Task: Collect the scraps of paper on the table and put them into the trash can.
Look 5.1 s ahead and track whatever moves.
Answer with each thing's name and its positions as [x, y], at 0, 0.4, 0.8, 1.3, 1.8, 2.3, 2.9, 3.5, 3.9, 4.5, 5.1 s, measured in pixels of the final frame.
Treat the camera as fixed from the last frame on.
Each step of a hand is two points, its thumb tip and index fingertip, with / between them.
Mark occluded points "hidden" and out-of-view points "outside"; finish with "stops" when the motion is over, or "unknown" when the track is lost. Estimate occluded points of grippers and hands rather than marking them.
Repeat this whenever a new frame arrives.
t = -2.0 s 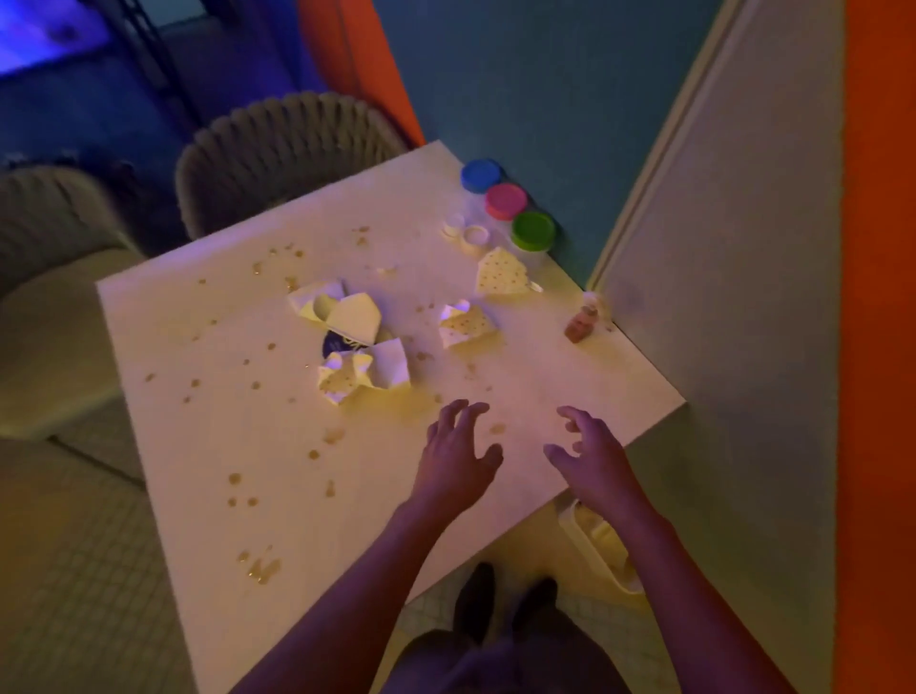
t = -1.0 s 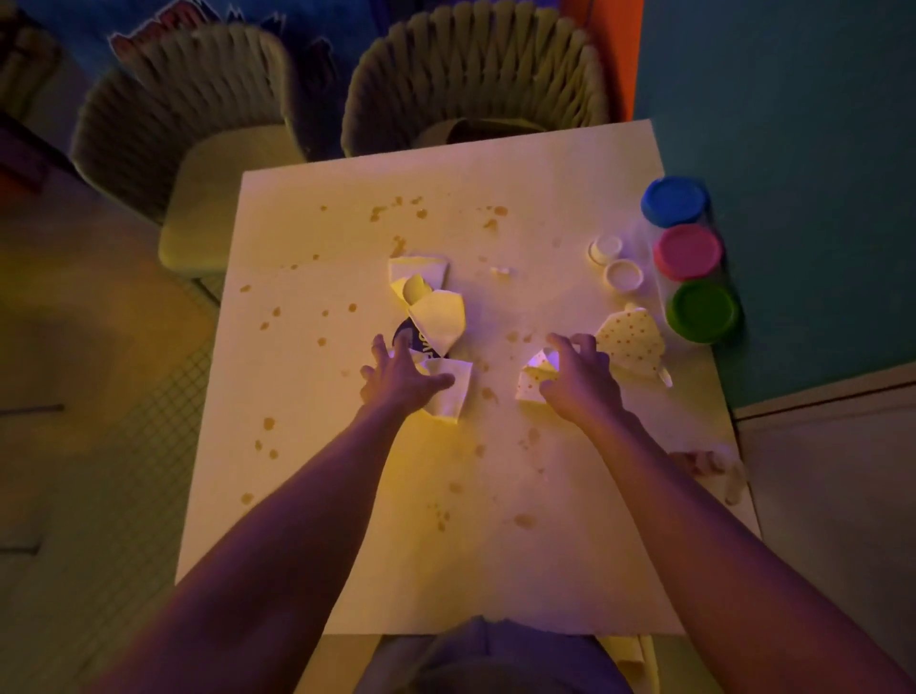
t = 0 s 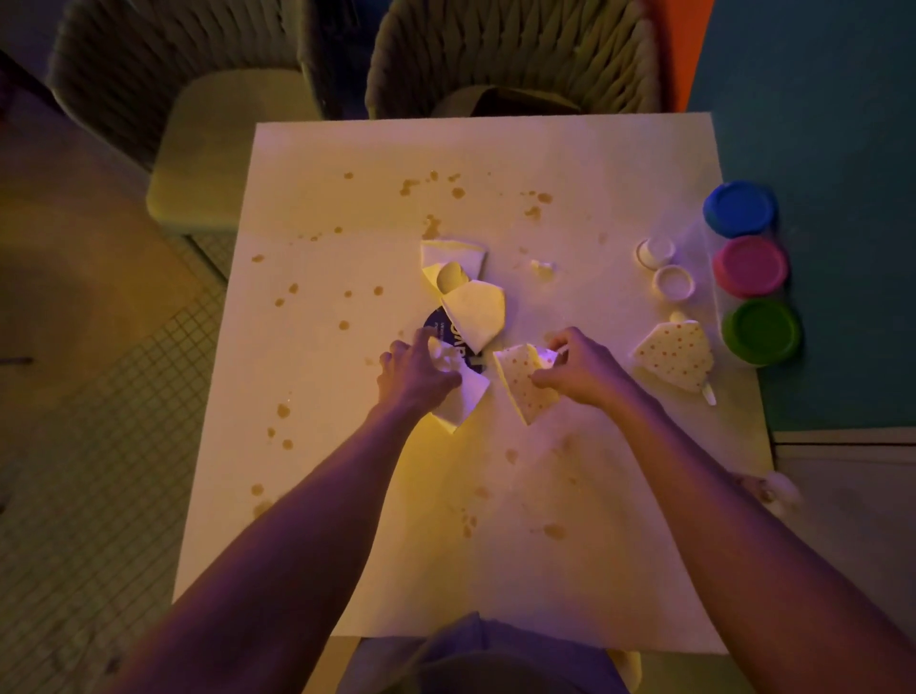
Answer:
bunch of crushed paper cups: [457, 386] [426, 402] [417, 389] [423, 384] [510, 470] outside outside [629, 661] [611, 609] [606, 602] hidden
crumpled dotted paper cup: [524, 379] [463, 317] [472, 322] [496, 365] [581, 495] outside outside outside [612, 635] [608, 620] hidden
flattened white paper cup: [475, 312] [480, 289] [483, 314] hidden hidden hidden hidden hidden hidden hidden hidden
left hand: [454, 378]/[434, 335] [429, 389]/[415, 340] [418, 383]/[406, 334] [428, 381]/[419, 327] [517, 470]/[525, 400] outside outside [630, 656]/[656, 630] [605, 614]/[620, 578] [610, 607]/[617, 572] outside/[652, 675]
right hand: [534, 380]/[551, 351] [459, 328]/[496, 287] [463, 332]/[503, 294] [477, 363]/[515, 344] [564, 497]/[608, 483] outside outside outside [607, 633]/[614, 642] [594, 614]/[632, 638] outside

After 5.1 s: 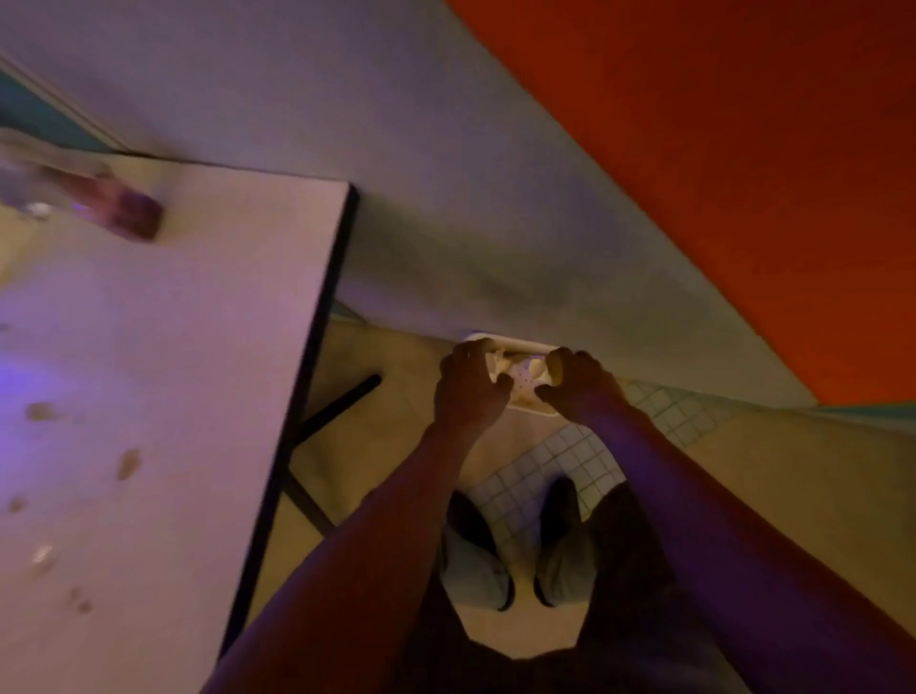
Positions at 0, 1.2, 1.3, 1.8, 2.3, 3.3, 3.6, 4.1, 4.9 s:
flattened dotted paper cup: [13, 236] [13, 236] [13, 236] [13, 236] outside [48, 288] [75, 310] [6, 360] outside
left hand: [504, 379]/[489, 347] outside outside outside outside outside outside outside outside
right hand: [532, 391]/[549, 362] [79, 551]/[88, 430] outside/[3, 456] outside outside outside outside outside outside

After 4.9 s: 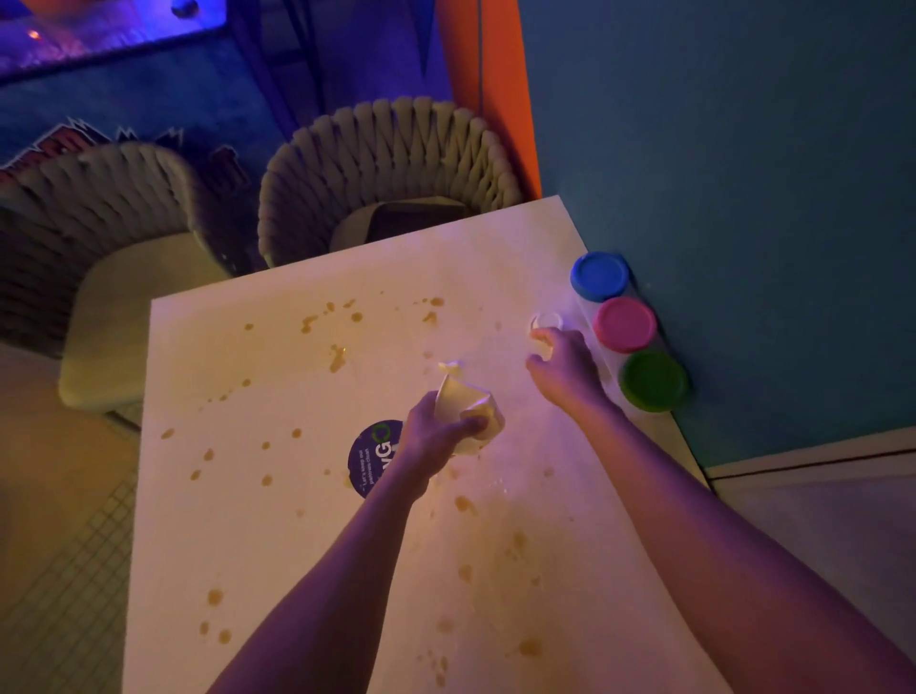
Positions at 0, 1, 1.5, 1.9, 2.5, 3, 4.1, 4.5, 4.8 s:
crushed white paper cup: [468, 408] [461, 405] [469, 411] [464, 418] [451, 436] [456, 453] [448, 474] [438, 471] [426, 471]
flattened dotted paper cup: [482, 425] [476, 422] [483, 428] [480, 434] [468, 450] [470, 468] [465, 487] [457, 483] [447, 484]
small white cap: [545, 323] [521, 346] [545, 354] [545, 384] [545, 433] [547, 432] [541, 436] [522, 384] [504, 386]
round white lid: hidden hidden hidden [525, 386] [511, 389] [511, 389] [511, 389] [511, 389] [503, 394]
white plastic spoon: [607, 392] [607, 392] [607, 392] [607, 392] [607, 392] [567, 388] [541, 401] [531, 351] [508, 359]
left hand: [484, 422]/[465, 403] [474, 417]/[454, 397] [482, 425]/[461, 403] [481, 432]/[458, 410] [465, 453]/[443, 431] [473, 474]/[453, 447] [463, 498]/[445, 470] [450, 495]/[435, 460] [436, 494]/[419, 464]
right hand: [534, 358]/[533, 337] [524, 349]/[520, 328] [541, 361]/[546, 344] [537, 375]/[534, 357] [551, 427]/[561, 396] [584, 427]/[591, 412] [541, 442]/[554, 420] [520, 380]/[534, 371] [503, 389]/[514, 371]

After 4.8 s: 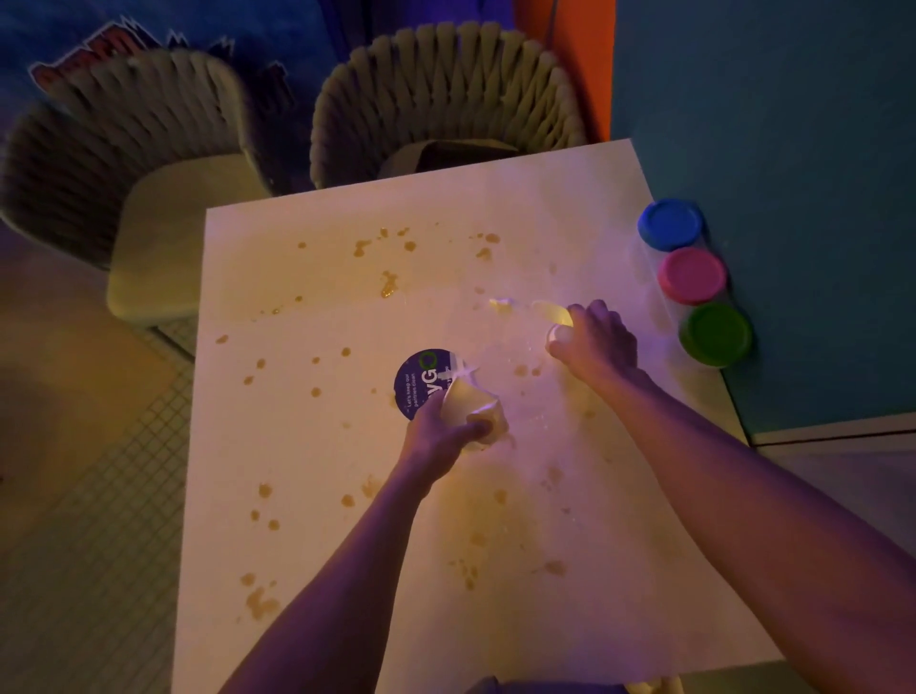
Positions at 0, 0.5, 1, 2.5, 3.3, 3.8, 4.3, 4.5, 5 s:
crushed white paper cup: [474, 409] [463, 403] [461, 415] [590, 545] outside outside [657, 661] [652, 645] [643, 629]
flattened dotted paper cup: [490, 425] [478, 418] [477, 431] [600, 570] outside outside [649, 674] hidden hidden
white plastic spoon: [555, 313] [553, 326] [557, 365] [657, 580] outside outside outside [676, 688] [652, 649]
left hand: [486, 430]/[469, 401] [479, 423]/[464, 397] [475, 435]/[462, 407] [602, 567]/[585, 520] outside outside [651, 667]/[659, 634] [646, 654]/[658, 632] [641, 654]/[644, 621]
right hand: [560, 337]/[571, 322] [543, 353]/[563, 320] [547, 384]/[568, 364] [630, 580]/[660, 573] outside outside outside [663, 683]/[678, 692] [646, 646]/[666, 658]

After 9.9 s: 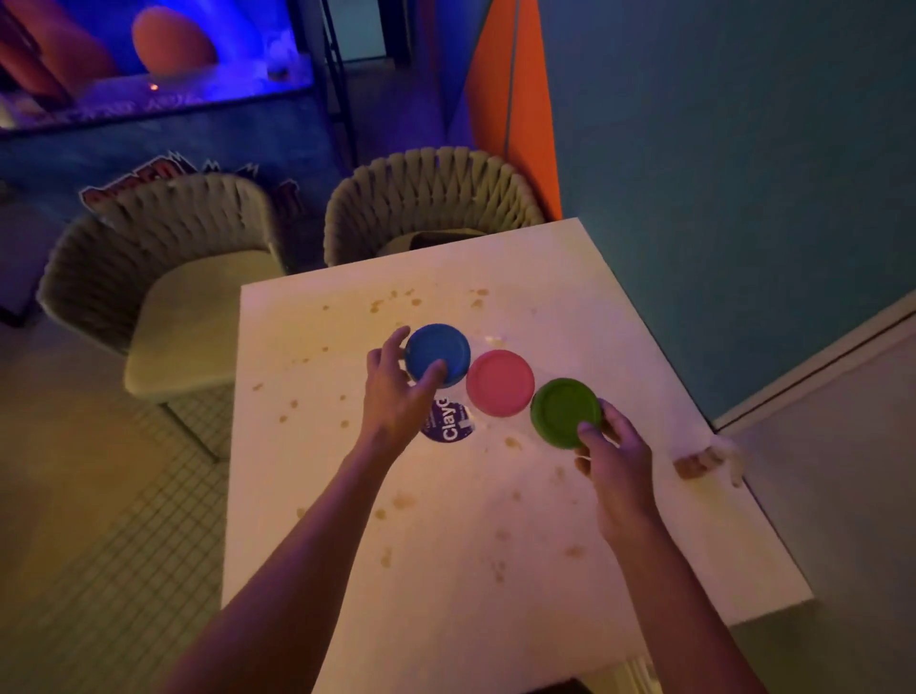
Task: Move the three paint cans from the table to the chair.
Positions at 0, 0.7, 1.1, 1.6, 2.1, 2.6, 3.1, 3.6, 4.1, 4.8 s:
set of three paint cans with blue, pink and green lids: [499, 384] [408, 523] [313, 634] [102, 690] outside outside [44, 356] [107, 270] [157, 238] [215, 240]
left hand: [443, 361]/[407, 327] [313, 548]/[293, 510] outside/[183, 652] outside outside outside outside [45, 271]/[48, 260] [103, 239]/[101, 229] [174, 247]/[173, 241]
right hand: [582, 424]/[597, 400] [501, 527]/[525, 484] [414, 599]/[434, 546] [207, 644]/[239, 584] [88, 609]/[128, 559] [78, 460]/[113, 429] [110, 353]/[141, 334] [148, 271]/[177, 259] [194, 240]/[215, 233] [243, 238]/[255, 235]

